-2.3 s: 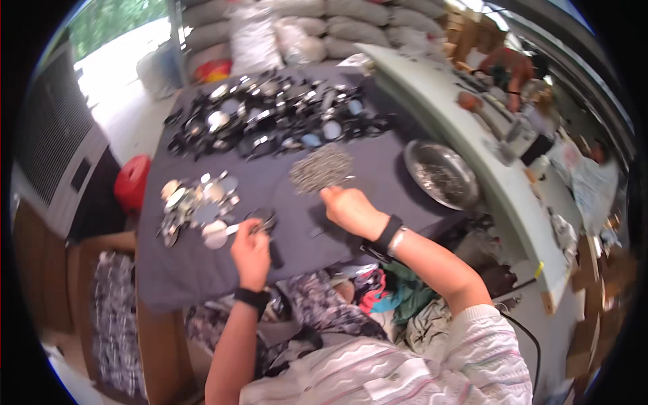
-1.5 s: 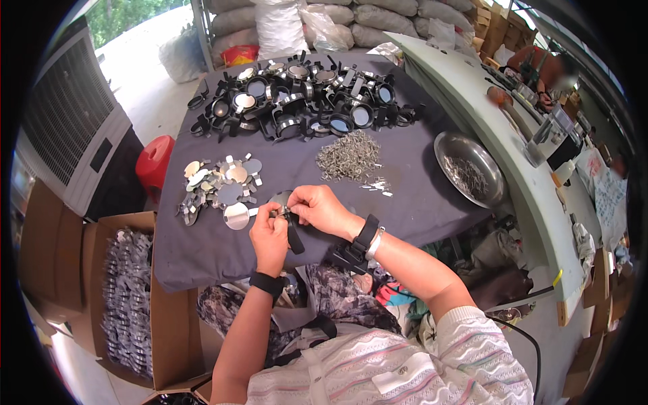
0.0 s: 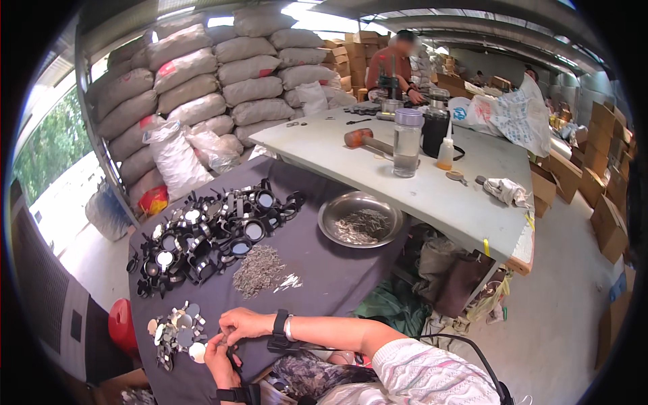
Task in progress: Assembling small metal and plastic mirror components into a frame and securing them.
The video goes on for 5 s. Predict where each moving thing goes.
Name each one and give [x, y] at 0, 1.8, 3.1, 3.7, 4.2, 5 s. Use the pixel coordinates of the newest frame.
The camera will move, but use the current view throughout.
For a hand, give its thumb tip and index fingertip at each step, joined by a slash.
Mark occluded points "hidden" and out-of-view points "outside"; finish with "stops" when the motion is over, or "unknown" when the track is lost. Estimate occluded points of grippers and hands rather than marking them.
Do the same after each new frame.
black ring frame with handle and metal band: [229, 346] [237, 345] [223, 319] hidden hidden hidden
small flat dark tool: hidden hidden [265, 327] [285, 304] stops
left hand: [224, 342]/[221, 335] [230, 344]/[229, 346] [210, 326]/[212, 330] [165, 359]/[161, 350] unknown
right hand: [232, 343]/[234, 332] [241, 346]/[232, 338] [269, 328]/[274, 322] [288, 306]/[285, 302] [279, 300]/[273, 289] [241, 387]/[218, 376]

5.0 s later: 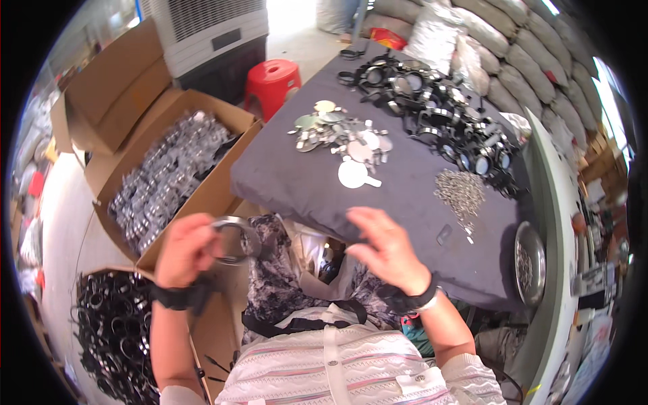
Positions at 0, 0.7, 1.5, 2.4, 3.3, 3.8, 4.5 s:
black ring frame with handle and metal band: [233, 241] [332, 181] [350, 174] [384, 192] stops
round metal lid with tab: hidden hidden [377, 172] [388, 185] stops
left hand: [201, 225]/[209, 234] [338, 210]/[318, 169] [338, 182]/[340, 166] [384, 214]/[376, 171] [375, 197]/[382, 191] stops
right hand: [354, 248]/[354, 217] [346, 217]/[338, 217] [390, 192]/[392, 191] [399, 199]/[402, 194] [411, 198]/[417, 189] [456, 201]/[453, 185] [439, 196]/[437, 194]

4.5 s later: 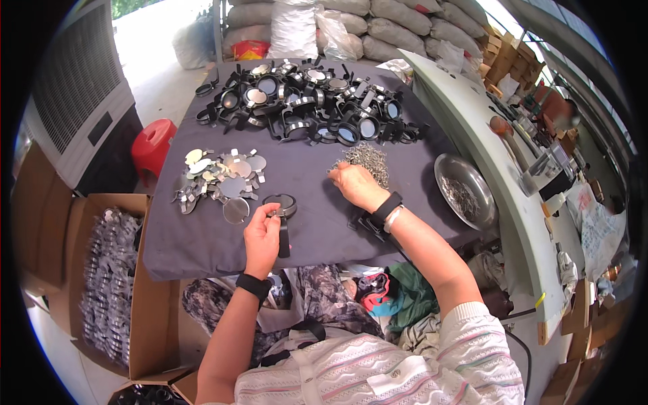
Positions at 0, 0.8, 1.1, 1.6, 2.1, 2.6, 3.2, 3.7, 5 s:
small wire spring: hidden hidden hidden [323, 184] [321, 192] [284, 210] hidden hidden hidden
right hand: [339, 182]/[336, 180] [332, 184]/[330, 183] [349, 155]/[347, 153] [334, 183]/[329, 181] [324, 192]/[325, 189] [299, 217]/[296, 209] [296, 221]/[295, 216] [355, 195]/[354, 195] [296, 205]/[295, 208]

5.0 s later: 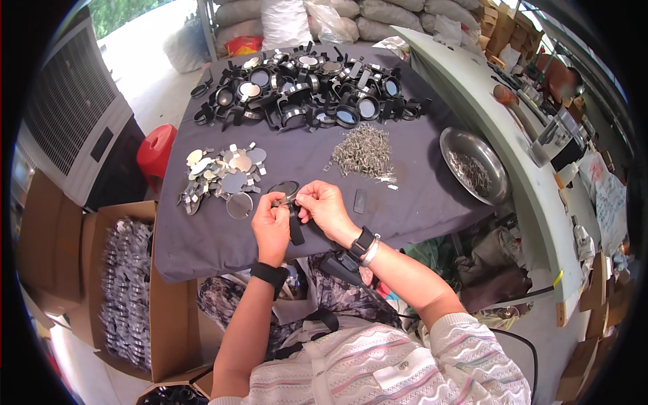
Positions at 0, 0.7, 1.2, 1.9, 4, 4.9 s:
black ring frame with handle and metal band: [286, 194] [284, 193] [289, 202] [294, 209] hidden hidden
round metal lid with tab: [285, 189] [284, 189] [289, 197] [294, 205] hidden hidden
small flat dark tool: [359, 201] [359, 201] hidden hidden [337, 209] [321, 212]
left hand: [284, 205]/[284, 197] [279, 204]/[281, 197] [280, 213]/[278, 203] [279, 215]/[277, 215] [140, 222]/[145, 220] [214, 390]/[207, 389]
right hand: [299, 194]/[298, 197] [290, 202]/[298, 200] [326, 205]/[338, 190] [350, 206]/[354, 193] [351, 205]/[353, 202] [353, 194]/[349, 178]

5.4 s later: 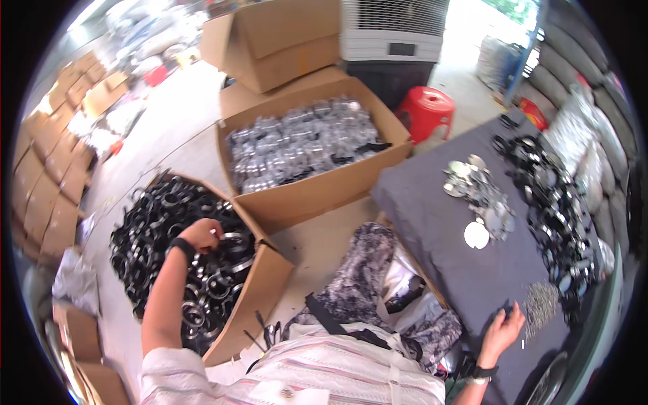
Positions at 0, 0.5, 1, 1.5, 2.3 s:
black ring frame with handle and metal band: [235, 241] [432, 229] [443, 244] [446, 248] [494, 271]
round metal lid with tab: hidden hidden [494, 209] [493, 207] [504, 285]
left hand: [213, 246]/[219, 237] [400, 237]/[408, 222] [420, 244]/[420, 233] [432, 238]/[435, 237] [482, 285]/[493, 249]
right hand: [502, 312]/[515, 300] [502, 298]/[509, 294] [491, 213]/[495, 215] [492, 207]/[495, 210] [505, 290]/[507, 292]

